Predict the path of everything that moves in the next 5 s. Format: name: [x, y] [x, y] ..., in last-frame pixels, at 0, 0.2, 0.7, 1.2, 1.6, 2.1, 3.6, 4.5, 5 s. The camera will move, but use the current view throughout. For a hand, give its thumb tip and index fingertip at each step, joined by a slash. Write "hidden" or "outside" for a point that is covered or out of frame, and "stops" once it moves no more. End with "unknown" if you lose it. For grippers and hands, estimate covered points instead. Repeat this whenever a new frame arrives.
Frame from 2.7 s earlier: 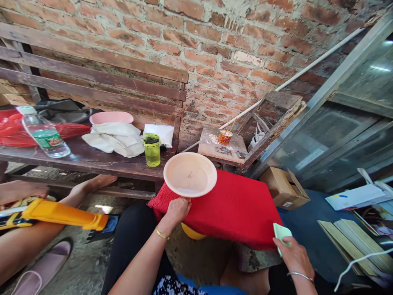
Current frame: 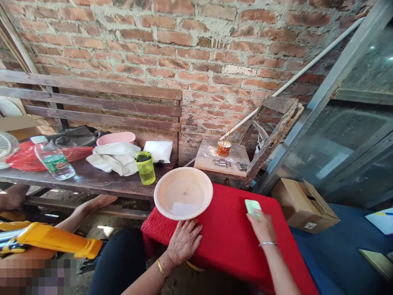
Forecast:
light green scrub brush: [254, 210] [218, 202] [282, 214] [215, 189] [269, 200] hidden hidden [309, 242] [236, 227]
right hand: [250, 214]/[252, 212] [218, 209]/[219, 203] [275, 213]/[279, 213] [214, 195]/[215, 191] [264, 202]/[267, 201] unknown

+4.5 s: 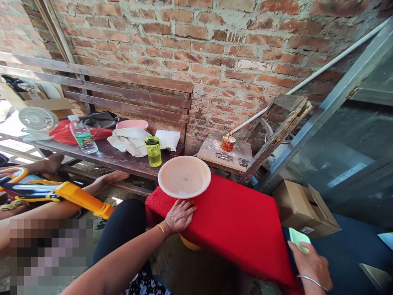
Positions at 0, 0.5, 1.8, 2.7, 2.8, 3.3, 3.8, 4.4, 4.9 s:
light green scrub brush: [300, 241] [228, 214] [296, 254] [291, 263] [312, 280] [231, 247] [295, 271] [315, 285] [231, 242]
right hand: [290, 237]/[296, 240] [228, 222]/[229, 218] [288, 252]/[293, 255] [282, 264]/[289, 267] [299, 273]/[308, 280] [232, 259]/[233, 252] [287, 273]/[292, 275] [300, 280]/[306, 284] [231, 255]/[232, 249]

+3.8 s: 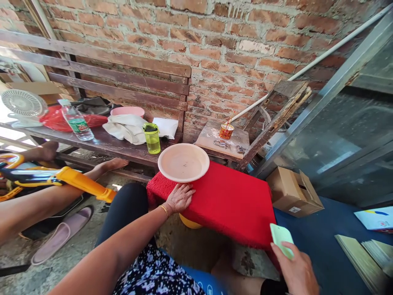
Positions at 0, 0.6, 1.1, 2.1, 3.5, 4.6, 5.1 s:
light green scrub brush: [282, 240] [297, 250] [227, 219] [237, 214] [241, 207] [211, 197] [255, 205]
right hand: [275, 242]/[279, 244] [285, 246]/[290, 250] [227, 229]/[228, 225] [234, 222]/[236, 220] [237, 212]/[241, 212] [211, 207]/[213, 203] [249, 208]/[254, 208]

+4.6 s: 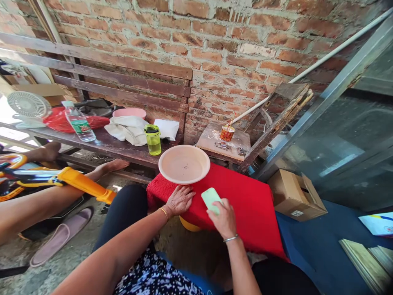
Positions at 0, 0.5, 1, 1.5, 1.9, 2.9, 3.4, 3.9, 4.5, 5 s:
light green scrub brush: [212, 200] [256, 209] [221, 196] [256, 209] [238, 197] [217, 195] [275, 215] [213, 204] [262, 218] [239, 218]
right hand: [212, 210]/[214, 205] [250, 212]/[255, 211] [219, 204]/[221, 199] [250, 211]/[255, 211] [234, 200]/[237, 200] [216, 202]/[218, 200] [266, 212]/[271, 217] [212, 211]/[215, 209] [256, 221]/[259, 222] [234, 225]/[238, 224]

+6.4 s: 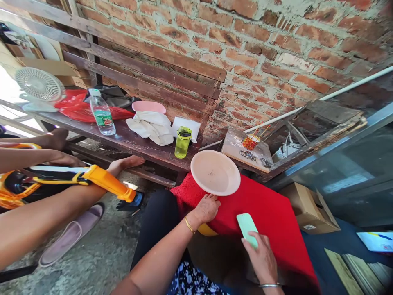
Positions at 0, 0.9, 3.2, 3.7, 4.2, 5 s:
light green scrub brush: [248, 229] [266, 249] [305, 285] [299, 280] [297, 281] [236, 218]
right hand: [245, 238]/[246, 234] [261, 256]/[271, 248] [288, 268]/[302, 280] [285, 267]/[300, 279] [286, 267]/[297, 276] [231, 224]/[239, 212]

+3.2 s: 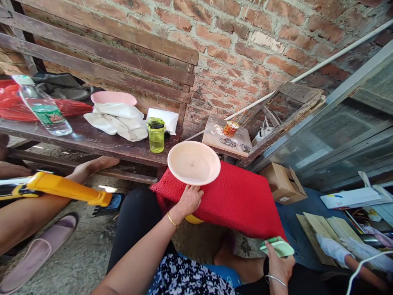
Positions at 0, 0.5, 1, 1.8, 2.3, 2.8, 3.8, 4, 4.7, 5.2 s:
light green scrub brush: [278, 247] [274, 245] [272, 245] [218, 203] [217, 199] [214, 198] [219, 196] [211, 200] [227, 199] [233, 200]
left hand: [200, 196]/[201, 197] [200, 197]/[201, 196] [200, 197]/[201, 197] [193, 194]/[195, 195] [188, 194]/[190, 195] [189, 194]/[190, 195] [189, 194]/[190, 195] [190, 194]/[191, 194] [199, 201]/[196, 190] [200, 204]/[196, 189]
right hand: [264, 237]/[275, 244] [263, 237]/[274, 243] [263, 236]/[272, 242] [213, 209]/[220, 197] [213, 203]/[218, 197] [210, 203]/[214, 196] [215, 203]/[218, 197] [210, 206]/[212, 199] [223, 204]/[226, 200] [227, 204]/[231, 201]

